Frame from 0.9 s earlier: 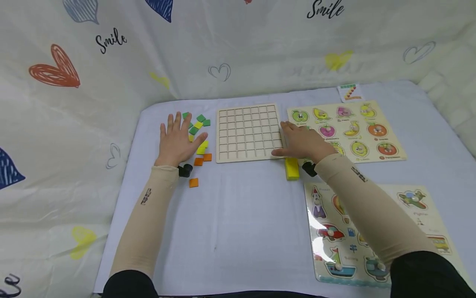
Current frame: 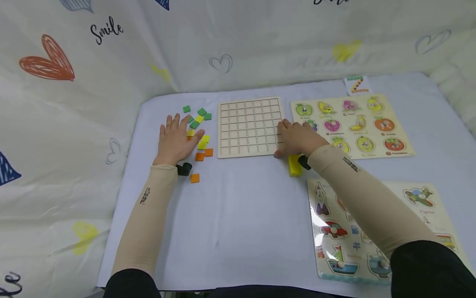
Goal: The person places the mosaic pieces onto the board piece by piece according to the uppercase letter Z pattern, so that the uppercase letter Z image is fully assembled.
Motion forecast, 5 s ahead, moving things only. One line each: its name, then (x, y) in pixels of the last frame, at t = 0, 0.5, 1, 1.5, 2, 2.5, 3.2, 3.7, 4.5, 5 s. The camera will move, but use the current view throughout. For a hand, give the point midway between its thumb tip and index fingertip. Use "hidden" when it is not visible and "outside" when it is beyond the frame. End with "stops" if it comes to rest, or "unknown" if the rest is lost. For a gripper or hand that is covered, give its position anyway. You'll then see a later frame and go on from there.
green square tile: (202, 112) (202, 112) (202, 112) (202, 112) (204, 112) (210, 109) (235, 107) stops

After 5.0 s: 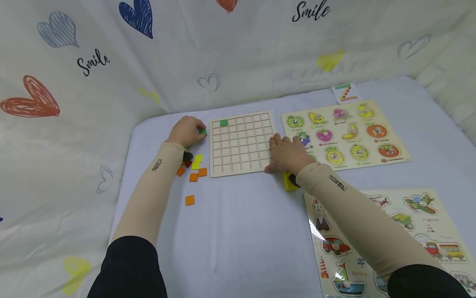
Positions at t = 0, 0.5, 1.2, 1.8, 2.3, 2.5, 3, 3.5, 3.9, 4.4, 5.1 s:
green square tile: (202, 132) (223, 123) (233, 122) stops
green square tile: (179, 128) (179, 128) (179, 128) (179, 128) (179, 128) (179, 128) (179, 129) (196, 119) (234, 119) (242, 118) (240, 119)
left hand: (211, 132) (231, 124) (240, 122) (240, 120) (201, 123) (189, 126) (187, 129) (204, 121) (242, 120) (249, 120) (226, 119)

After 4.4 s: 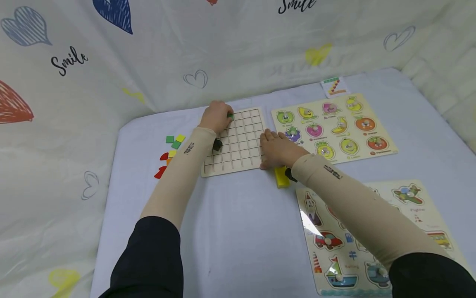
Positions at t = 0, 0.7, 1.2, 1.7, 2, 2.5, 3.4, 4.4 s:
green square tile: (170, 139) hidden hidden (168, 140) (172, 136) (207, 121) (238, 116) (238, 115)
left hand: (239, 117) (215, 117) (183, 133) (175, 140) (179, 137) (215, 123) (246, 116) (194, 132)

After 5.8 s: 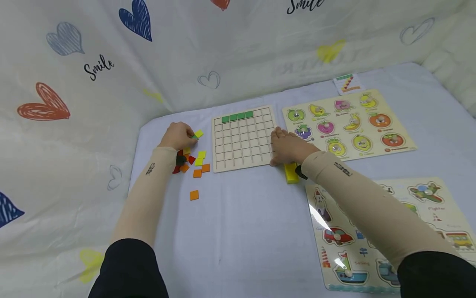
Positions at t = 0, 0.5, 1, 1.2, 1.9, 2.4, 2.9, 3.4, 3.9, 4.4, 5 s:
green square tile: (194, 137) (217, 127) (252, 115) (260, 112) stops
red quarter-circle tile: (180, 152) (180, 152) (180, 152) (180, 152) (180, 152) (180, 152) (180, 152) (180, 152) (180, 148) (186, 140) (238, 123)
left hand: (201, 139) (223, 129) (257, 117) (266, 116) (257, 112) (212, 123) (190, 149) (183, 146) (188, 146) (194, 141) (245, 124)

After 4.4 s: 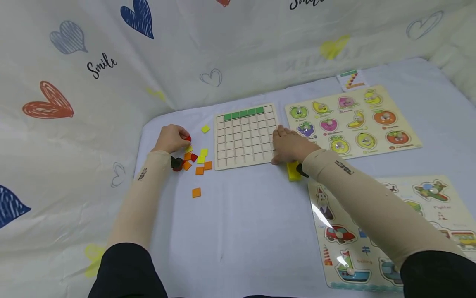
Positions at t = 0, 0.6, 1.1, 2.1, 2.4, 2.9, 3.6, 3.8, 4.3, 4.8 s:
red quarter-circle tile: (187, 138) (240, 121) (260, 115) stops
yellow square tile: (205, 129) (205, 129) (205, 129) (204, 129) (203, 129) (214, 124) (252, 119) stops
left hand: (196, 140) (247, 122) (269, 118) (218, 125) (210, 128) (221, 125) (259, 119) (261, 119) (250, 120) (214, 135)

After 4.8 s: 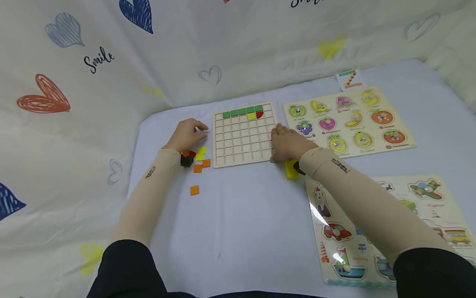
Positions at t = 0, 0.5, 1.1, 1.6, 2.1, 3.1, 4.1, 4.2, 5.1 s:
red quarter-circle tile: (192, 154) (192, 154) (194, 149) (195, 149) (209, 137) (253, 121) stops
yellow square tile: (188, 146) (188, 146) (188, 146) (188, 146) (188, 146) (188, 146) (188, 146) (188, 145) (202, 135)
left hand: (213, 133) (200, 155) (204, 151) (202, 150) (218, 140) (262, 124) (199, 139) (193, 142) (208, 137)

